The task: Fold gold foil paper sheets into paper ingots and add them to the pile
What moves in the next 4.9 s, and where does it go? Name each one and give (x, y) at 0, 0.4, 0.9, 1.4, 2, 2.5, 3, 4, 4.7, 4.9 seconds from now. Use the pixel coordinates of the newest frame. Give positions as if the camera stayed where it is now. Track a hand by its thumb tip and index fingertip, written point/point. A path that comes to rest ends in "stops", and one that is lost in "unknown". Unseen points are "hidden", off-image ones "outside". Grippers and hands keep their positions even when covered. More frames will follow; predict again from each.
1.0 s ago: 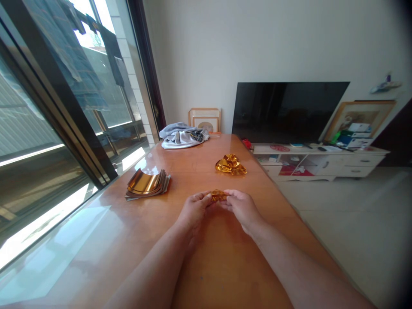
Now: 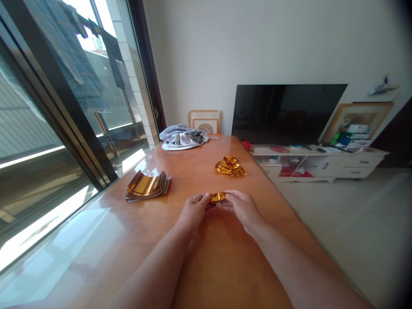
gold foil paper sheet with white back: (218, 197) (217, 198) (213, 197) (217, 197) (218, 187) (219, 195) (212, 192) (219, 192) (212, 201) (211, 202)
left hand: (213, 193)/(216, 198) (211, 192)/(215, 196) (206, 190)/(208, 195) (211, 198)/(212, 198) (201, 189)/(202, 191) (206, 200)/(201, 193) (193, 188)/(184, 182) (213, 199)/(213, 195) (203, 209)/(206, 202) (202, 211)/(206, 204)
right hand: (226, 196)/(221, 193) (227, 188)/(224, 196) (222, 199)/(220, 195) (229, 190)/(226, 196) (234, 183)/(230, 188) (237, 182)/(234, 188) (233, 188)/(234, 192) (222, 200)/(219, 197) (233, 215)/(224, 211) (228, 215)/(226, 216)

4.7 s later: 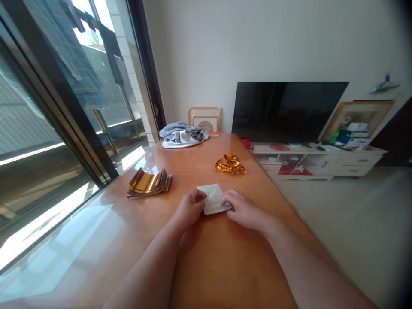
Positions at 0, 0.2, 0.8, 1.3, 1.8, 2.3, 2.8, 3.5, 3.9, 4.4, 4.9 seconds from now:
left hand: (204, 206)/(207, 200) (203, 208)/(207, 202) (207, 218)/(209, 214) (203, 213)/(206, 214) (202, 213)/(207, 213) (203, 213)/(203, 209) (205, 216)/(207, 214) (203, 212)/(207, 213) (204, 211)/(206, 212) (210, 213)/(212, 215) (209, 207)/(205, 214)
right hand: (233, 212)/(224, 208) (228, 212)/(226, 213) (229, 210)/(226, 210) (226, 206)/(225, 208) (226, 206)/(228, 205) (227, 200)/(228, 204) (227, 211)/(224, 211) (225, 208)/(225, 212) (224, 207)/(223, 209) (224, 210)/(225, 213) (222, 206)/(226, 211)

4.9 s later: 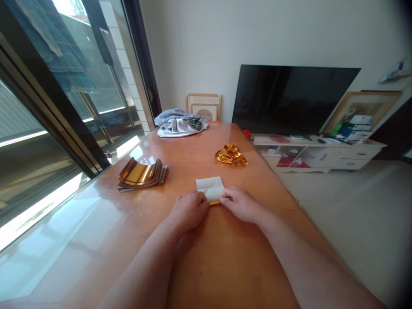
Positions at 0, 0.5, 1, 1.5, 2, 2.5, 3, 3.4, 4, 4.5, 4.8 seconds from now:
left hand: (208, 201)/(203, 209) (207, 202)/(200, 208) (203, 200)/(196, 208) (201, 202)/(196, 207) (200, 203)/(196, 207) (204, 204)/(212, 203) (212, 206)/(214, 210) (220, 212)/(220, 213) (213, 216)/(216, 215) (198, 219)/(202, 220) (196, 215)/(196, 222)
right hand: (222, 199)/(225, 205) (222, 200)/(226, 203) (222, 200)/(226, 203) (222, 200)/(227, 204) (222, 201)/(226, 203) (224, 202)/(228, 202) (229, 200)/(235, 198) (231, 199)/(235, 197) (224, 199)/(232, 200) stops

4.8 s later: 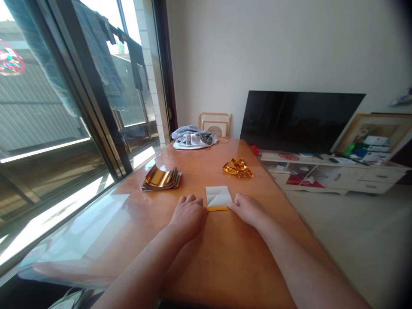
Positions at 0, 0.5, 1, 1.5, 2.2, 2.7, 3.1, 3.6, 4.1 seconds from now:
gold foil paper sheet with white back: (218, 198) (219, 196) (219, 196) (224, 187) (212, 191) (217, 193) (218, 197) stops
left hand: (206, 213)/(205, 219) (215, 209)/(214, 215) (216, 208)/(216, 213) (218, 210)/(218, 205) (216, 194)/(211, 192) (214, 205)/(209, 190) (210, 208)/(213, 210) (210, 214)/(212, 212) (210, 209)/(211, 212)
right hand: (230, 205)/(238, 207) (232, 205)/(239, 207) (230, 199)/(234, 204) (231, 196)/(235, 198) (222, 204)/(221, 200) (229, 201)/(228, 202) (230, 210)/(228, 211) (233, 211)/(231, 213) (231, 208)/(231, 213)

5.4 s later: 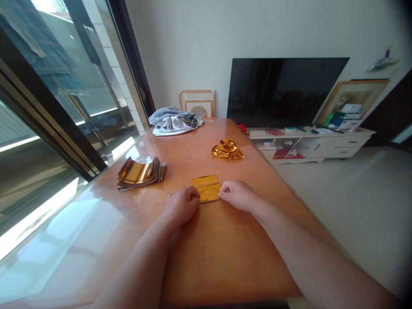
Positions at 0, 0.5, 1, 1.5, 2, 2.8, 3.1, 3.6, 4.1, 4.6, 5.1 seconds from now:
left hand: (196, 200)/(198, 200) (196, 200)/(198, 200) (204, 205)/(215, 206) (205, 205)/(212, 207) (207, 208)/(215, 202) (207, 209)/(215, 204) (210, 214)/(212, 209) (207, 214)/(212, 209) (193, 218)/(195, 216) (195, 210)/(194, 213) (193, 202)/(193, 208)
right hand: (225, 196)/(227, 199) (225, 197)/(224, 198) (224, 195)/(226, 199) (222, 193)/(226, 198) (222, 195)/(225, 196) (217, 205)/(212, 196) (209, 215)/(215, 194) (210, 216)/(219, 194) (210, 216)/(219, 194) (213, 212)/(219, 194) (225, 191)/(227, 201)

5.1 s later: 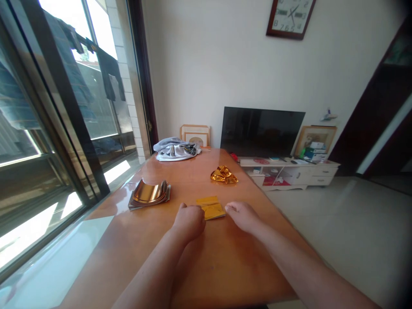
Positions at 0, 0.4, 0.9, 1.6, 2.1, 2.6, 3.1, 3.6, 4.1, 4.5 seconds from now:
gold foil paper sheet with white back: (210, 208) (211, 208) (208, 194) (202, 193) (207, 200) (209, 200) (210, 210) stops
left hand: (201, 217)/(201, 223) (199, 218)/(201, 223) (197, 201)/(194, 204) (202, 197)/(201, 195) (201, 204)/(204, 203) (201, 204)/(203, 206) (204, 220)/(207, 224) (204, 219)/(206, 224) (204, 214)/(203, 220) (202, 216)/(202, 219)
right hand: (227, 208)/(228, 217) (218, 205)/(224, 209) (218, 193)/(222, 196) (215, 195)/(218, 199) (212, 202)/(206, 192) (214, 201)/(213, 200) (221, 218)/(222, 223) (224, 217)/(221, 221) (222, 214)/(223, 218) (222, 214)/(222, 217)

